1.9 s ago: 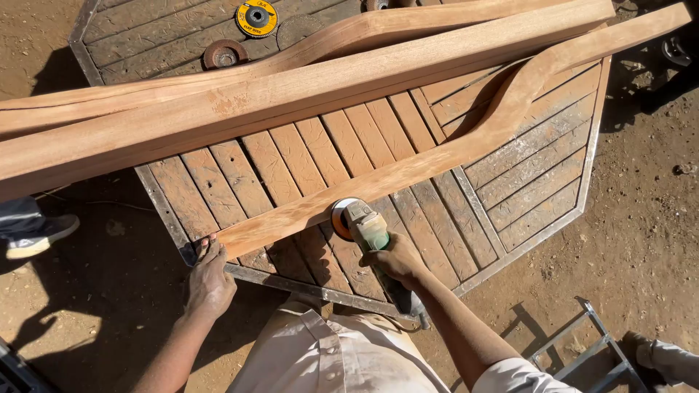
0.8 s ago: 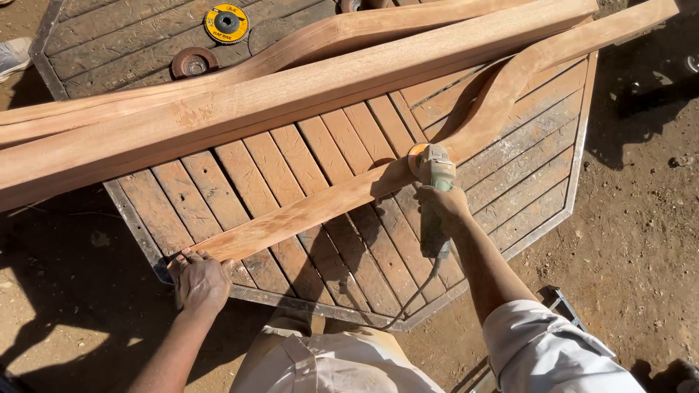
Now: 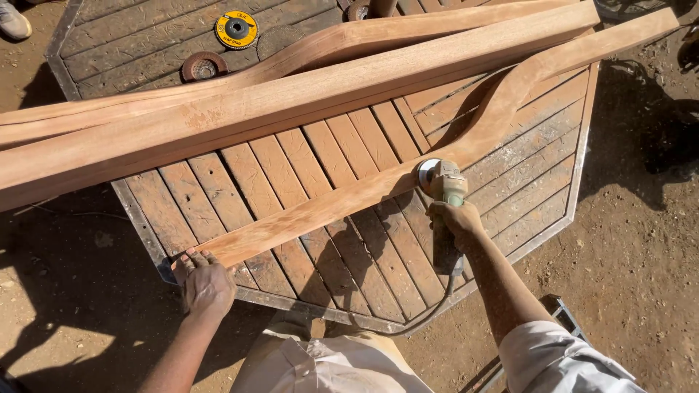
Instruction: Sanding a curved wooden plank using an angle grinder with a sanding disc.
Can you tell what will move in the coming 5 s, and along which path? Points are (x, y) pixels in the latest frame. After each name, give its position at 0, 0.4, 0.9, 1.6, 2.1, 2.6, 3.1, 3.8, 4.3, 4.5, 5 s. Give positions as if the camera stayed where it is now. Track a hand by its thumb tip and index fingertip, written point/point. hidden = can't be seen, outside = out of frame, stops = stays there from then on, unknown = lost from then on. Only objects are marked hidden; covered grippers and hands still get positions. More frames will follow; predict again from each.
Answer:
curved wooden plank: (448, 156) (441, 158) (452, 157) (451, 155) (429, 164) (372, 225) (344, 238) (352, 237) (354, 236) (363, 231) (360, 233)
green angle grinder with sanding disc: (450, 200) (427, 213) (379, 250) (372, 240) (467, 189) (439, 293) (356, 298) (345, 293) (417, 223) (366, 278) (441, 209)
left hand: (231, 269)/(204, 256) (231, 273)/(205, 254) (230, 274)/(202, 252) (231, 275)/(202, 252) (288, 237)/(281, 209) (202, 332)/(190, 293) (259, 299)/(246, 266) (265, 297)/(249, 262) (268, 306)/(249, 270) stops
right hand: (427, 209)/(434, 216) (407, 228)/(415, 226) (363, 273)/(369, 261) (359, 267)/(367, 256) (443, 199)/(456, 207) (412, 304)/(426, 300) (338, 311)/(366, 293) (336, 320)/(351, 290) (405, 241)/(416, 232) (362, 305)/(371, 280) (430, 229)/(437, 222)

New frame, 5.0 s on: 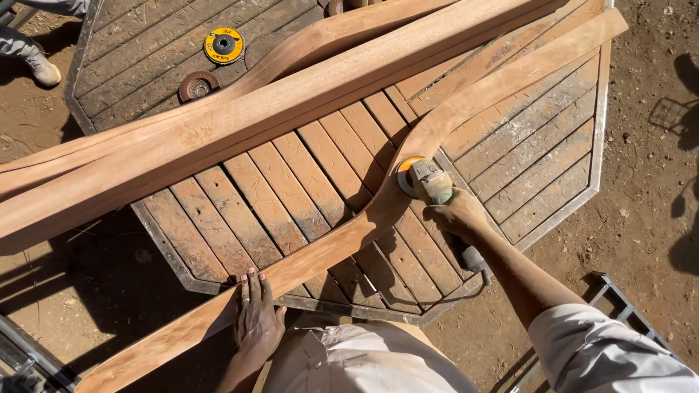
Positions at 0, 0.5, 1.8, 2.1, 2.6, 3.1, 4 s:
green angle grinder with sanding disc: (439, 195) (453, 191) (432, 181) (441, 168) (477, 138) (449, 191) (451, 165)
left hand: (283, 308)/(260, 273) (285, 308)/(260, 274) (292, 303)/(261, 274) (294, 302)/(262, 274) stops
right hand: (429, 217)/(438, 209) (439, 209)/(449, 203) (424, 204)/(434, 188) (431, 192)/(441, 187) (456, 156)/(468, 154) (438, 215)/(448, 206) (436, 186)/(447, 184)

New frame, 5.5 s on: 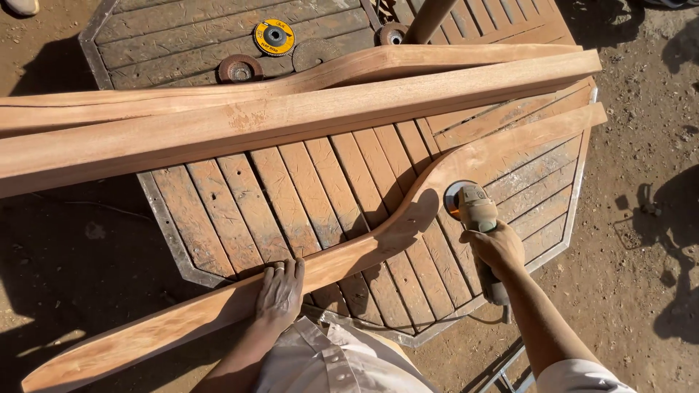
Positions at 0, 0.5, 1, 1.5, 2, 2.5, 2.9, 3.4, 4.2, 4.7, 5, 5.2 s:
curved wooden plank: (374, 247) (287, 297) (280, 301) (278, 301) (273, 303) stops
green angle grinder with sanding disc: (483, 227) (458, 297) (392, 276) (460, 228) (437, 225) (389, 241) (476, 204) (436, 240) (454, 240) (413, 265) (501, 218) (513, 210)
left hand: (294, 290)/(300, 259) (191, 333)/(194, 310) (255, 319)/(279, 277) (323, 296)/(328, 251) (322, 295)/(310, 256) (304, 301)/(310, 272) (313, 299)/(312, 257) (321, 298)/(311, 256) (317, 299)/(309, 255) (317, 300)/(306, 256) (321, 293)/(307, 254) (322, 296)/(307, 255)
right hand: (464, 240)/(476, 236) (433, 304)/(444, 302) (377, 295)/(396, 280) (439, 236)/(450, 236) (420, 237)/(430, 232) (380, 263)/(393, 247) (454, 214)/(468, 219) (423, 259)/(426, 249) (437, 252)/(444, 250) (404, 289)/(411, 267) (477, 228)/(485, 229) (492, 216)/(500, 221)

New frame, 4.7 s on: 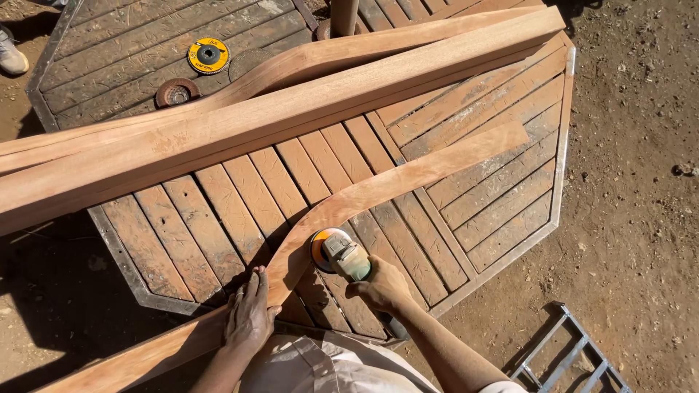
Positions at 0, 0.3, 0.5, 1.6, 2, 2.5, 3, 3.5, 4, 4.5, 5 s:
curved wooden plank: (223, 325) (226, 325) (226, 323) (227, 322) (227, 321) (226, 322) (217, 324) (211, 331) (227, 323) (215, 330) (239, 316)
green angle grinder with sanding disc: (358, 267) (449, 206) (463, 195) (422, 205) (446, 200) (488, 188) (345, 259) (422, 197) (362, 227) (307, 298) (464, 184)
left hand: (278, 311)/(261, 268) (281, 304)/(262, 266) (283, 307)/(261, 267) (282, 306)/(262, 268) (284, 306)/(263, 266) (282, 306)/(262, 267) (276, 306)/(244, 276) (272, 315)/(242, 285) (242, 348)/(210, 323) (223, 373)/(199, 341) (252, 351)/(221, 324)
right hand: (346, 294)/(361, 269) (424, 219)/(435, 220) (441, 204)/(451, 208) (409, 226)/(420, 209) (428, 216)/(437, 215) (465, 198)/(475, 200) (337, 286)/(350, 263) (403, 213)/(412, 211) (344, 248)/(355, 238) (296, 331)/(310, 301) (443, 195)/(452, 196)

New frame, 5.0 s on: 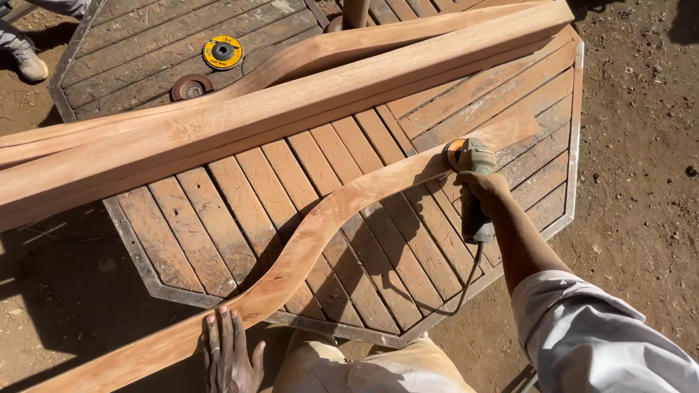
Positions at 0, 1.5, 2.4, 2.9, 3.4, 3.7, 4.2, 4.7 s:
curved wooden plank: (251, 306) (274, 282) (281, 277) (281, 280) (283, 287) (283, 282) (275, 295) (226, 315)
green angle grinder with sanding disc: (478, 172) (560, 149) (497, 183) (551, 141) (552, 135) (510, 165) (569, 152) (581, 234)
left hand: (263, 342)/(233, 312) (344, 213)/(330, 200) (350, 212)/(332, 197) (348, 211)/(332, 192) (354, 210)/(336, 189) (355, 211)/(334, 190) (367, 207)/(338, 189) (285, 311)/(252, 275)
right hand: (456, 184)/(466, 185) (543, 161)/(546, 164) (495, 194)/(494, 188) (535, 153)/(543, 157) (532, 147)/(539, 149) (498, 175)/(504, 172) (544, 160)/(546, 167) (563, 242)/(564, 240)

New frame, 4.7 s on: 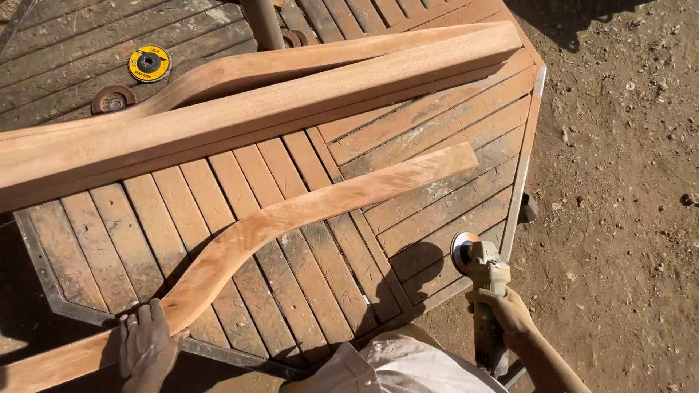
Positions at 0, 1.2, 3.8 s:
curved wooden plank: (115, 344) (268, 371) hidden
green angle grinder with sanding disc: (490, 289) (463, 333) (410, 260)
left hand: (187, 339)/(155, 300) (261, 371)/(237, 381) unknown
right hand: (470, 296)/(474, 293) (439, 338)/(444, 331) (391, 281)/(409, 261)

